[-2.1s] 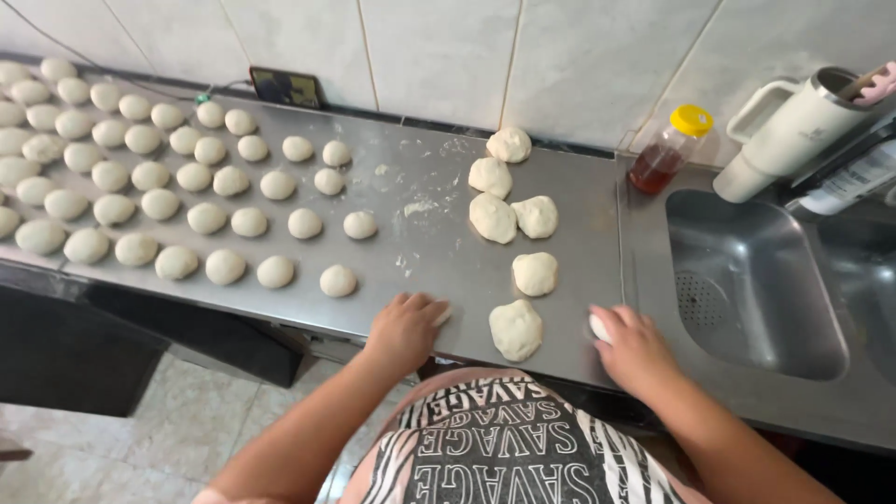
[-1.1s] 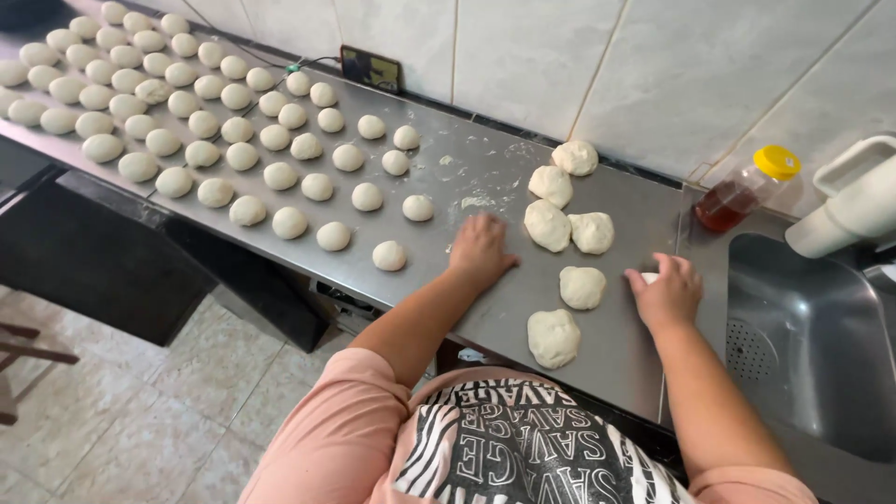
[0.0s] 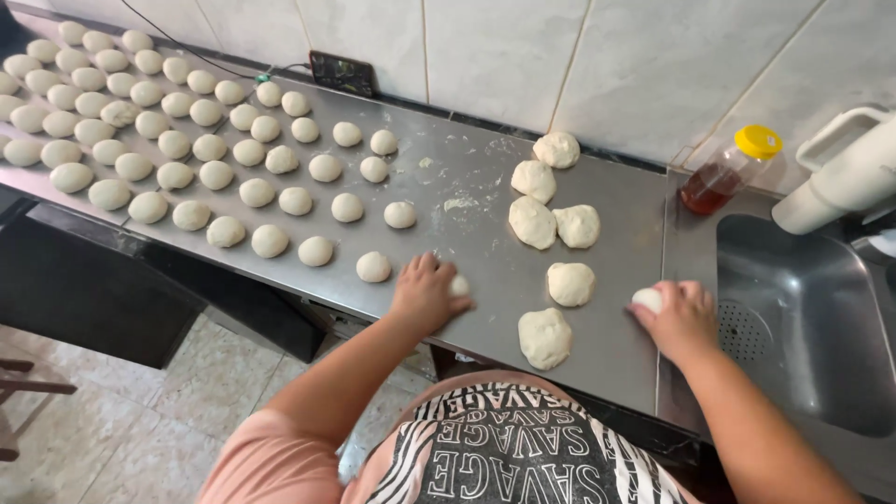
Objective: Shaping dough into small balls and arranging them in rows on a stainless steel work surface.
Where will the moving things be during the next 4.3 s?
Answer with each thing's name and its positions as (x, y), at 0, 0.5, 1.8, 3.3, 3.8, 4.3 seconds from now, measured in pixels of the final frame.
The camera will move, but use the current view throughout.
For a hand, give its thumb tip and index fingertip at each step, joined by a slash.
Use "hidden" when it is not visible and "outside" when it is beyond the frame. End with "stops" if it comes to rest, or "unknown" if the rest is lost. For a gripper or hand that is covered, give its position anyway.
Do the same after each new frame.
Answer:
small dough ball: (458, 286) (455, 318) (453, 320) (413, 185) stops
small dough ball: (647, 301) (641, 330) (644, 336) (439, 161) stops
piece of pale dough: (532, 223) (532, 223) (532, 223) (536, 228) (481, 274) (482, 324)
piece of pale dough: (577, 225) (577, 225) (577, 225) (575, 231) (641, 271) (627, 302)
left hand: (473, 305)/(457, 275) (467, 329)/(464, 307) (457, 326)/(468, 306) (547, 239)/(523, 206) (489, 281)/(484, 264) (523, 302)/(507, 268)
right hand: (634, 311)/(655, 286) (626, 339)/(641, 316) (643, 347)/(637, 320) (576, 222)/(593, 212) (636, 289)/(658, 286) (632, 281)/(639, 279)

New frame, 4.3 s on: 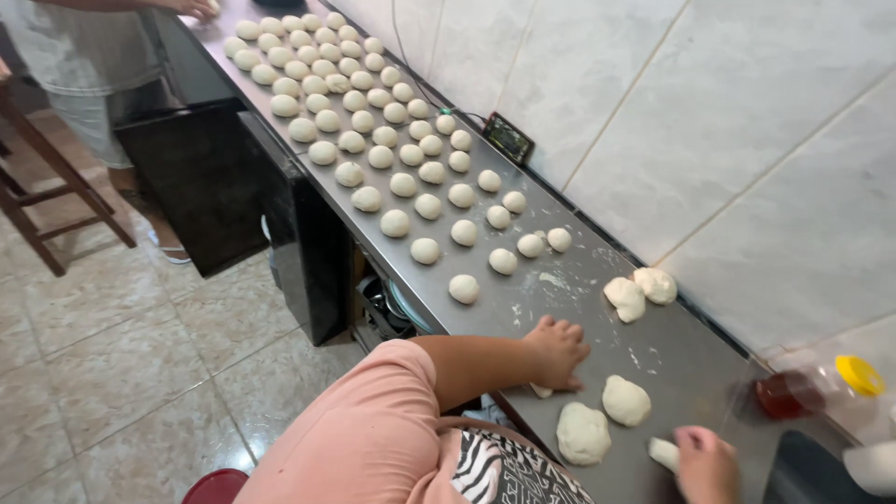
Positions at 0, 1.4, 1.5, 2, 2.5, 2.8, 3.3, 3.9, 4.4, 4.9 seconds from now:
piece of pale dough: (545, 385) hidden hidden hidden (525, 364) (535, 351) (551, 330) (535, 342) (525, 365) (551, 344)
piece of pale dough: (666, 454) (657, 436) (637, 445) (671, 465) outside (669, 440) (667, 455) (683, 482) (656, 503) (648, 442)
left hand: (585, 389)/(581, 353) (577, 366)/(571, 337) (561, 382)/(567, 361) (559, 345)/(562, 316) (533, 386)/(513, 358) (570, 377)/(567, 338) (559, 352)/(554, 317) (531, 365)/(527, 337) (509, 377)/(526, 358) (545, 353)/(554, 348)
right hand: (679, 436)/(685, 440) (666, 415)/(677, 422) (643, 435)/(654, 433) (670, 422)/(692, 429) outside (656, 441)/(671, 441) (666, 434)/(695, 437) (669, 468)/(696, 461) outside/(670, 482) (635, 441)/(652, 431)

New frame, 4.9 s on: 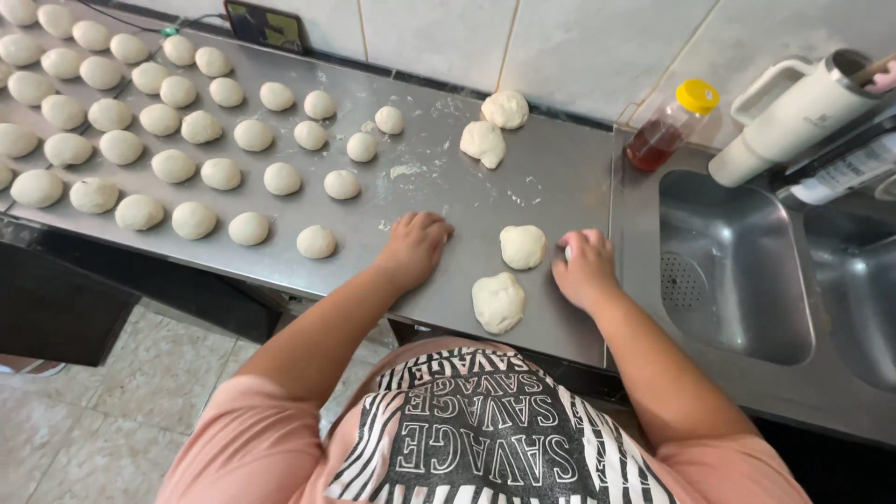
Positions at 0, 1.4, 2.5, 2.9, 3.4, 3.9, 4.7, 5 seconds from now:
piece of pale dough: (440, 231) (431, 244) (414, 263) (407, 270) hidden hidden hidden hidden
piece of pale dough: (568, 252) (576, 277) (588, 286) (593, 290) (567, 243) (581, 240) (580, 228) (576, 261)
left hand: (442, 241)/(447, 231) (421, 267)/(436, 233) (441, 235)/(429, 203) (412, 286)/(412, 257) (462, 239)/(447, 212) (462, 235)/(440, 198) (468, 231)/(451, 195) (452, 271)/(456, 244)
right hand: (557, 261)/(565, 244) (575, 295)/(576, 264) (561, 234)/(576, 212) (581, 304)/(589, 274) (555, 254)/(562, 228) (560, 239)/(581, 213) (563, 230)/(584, 207) (563, 272)/(570, 246)

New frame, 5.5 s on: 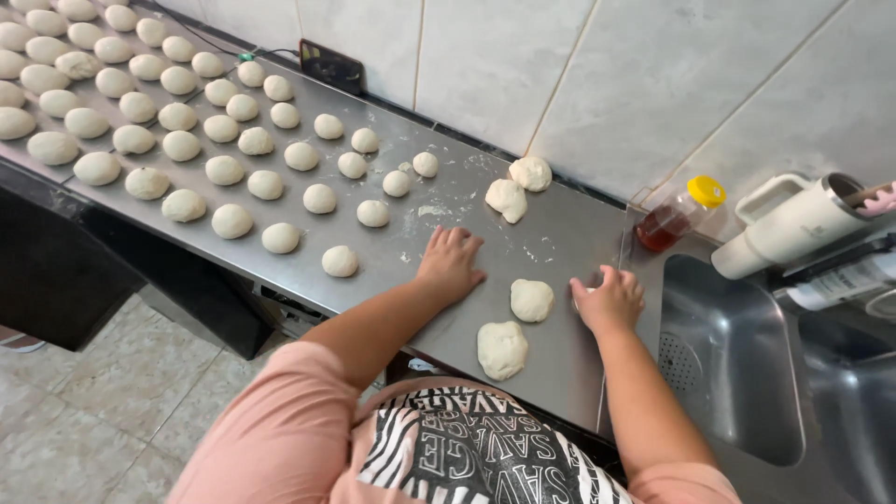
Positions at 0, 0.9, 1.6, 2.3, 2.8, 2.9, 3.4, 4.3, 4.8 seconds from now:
piece of pale dough: hidden hidden hidden (448, 292) (456, 289) (446, 305) hidden hidden (407, 313)
piece of pale dough: hidden hidden (585, 309) (591, 337) (575, 316) (578, 338) (589, 284) (573, 323) (593, 355)
left hand: (483, 279)/(479, 247) (496, 276)/(492, 251) (481, 282)/(477, 259) (459, 308)/(450, 279) (464, 309)/(464, 286) (446, 324)/(451, 303) (485, 275)/(475, 247) (468, 303)/(463, 282) (407, 336)/(407, 298)
right hand: (572, 287)/(601, 273) (571, 280)/(591, 266) (571, 306)/(589, 279) (573, 339)/(594, 320) (562, 323)/(570, 299) (571, 353)/(579, 323) (567, 282)/(588, 263) (561, 300)/(571, 281) (614, 348)/(619, 324)

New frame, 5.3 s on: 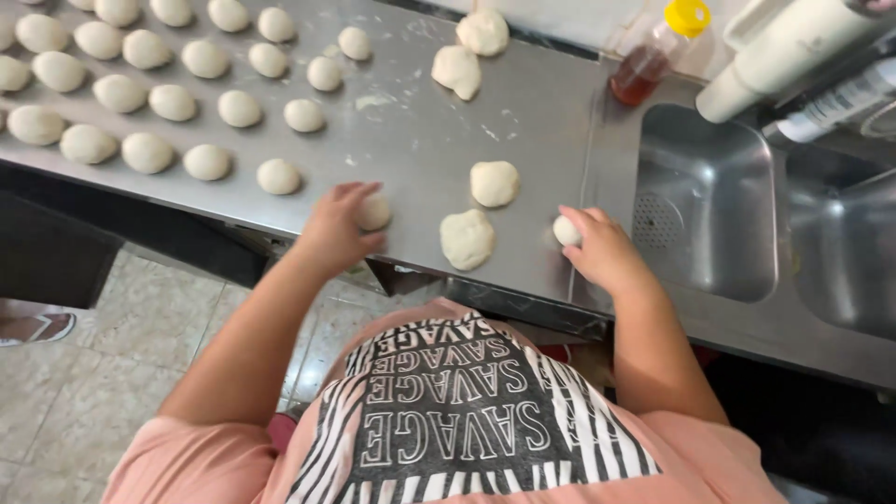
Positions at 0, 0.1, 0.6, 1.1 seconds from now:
piece of pale dough: (371, 211) (386, 210) (351, 207) (298, 203)
piece of pale dough: (567, 230) (571, 233) (522, 185) (373, 157)
left hand: (381, 240)/(378, 183) (394, 240)/(394, 194) (346, 219)/(360, 206) (278, 243)/(283, 223)
right hand: (565, 247)/(566, 207) (566, 253)/(571, 214) (508, 206)/(527, 166) (369, 174)/(375, 147)

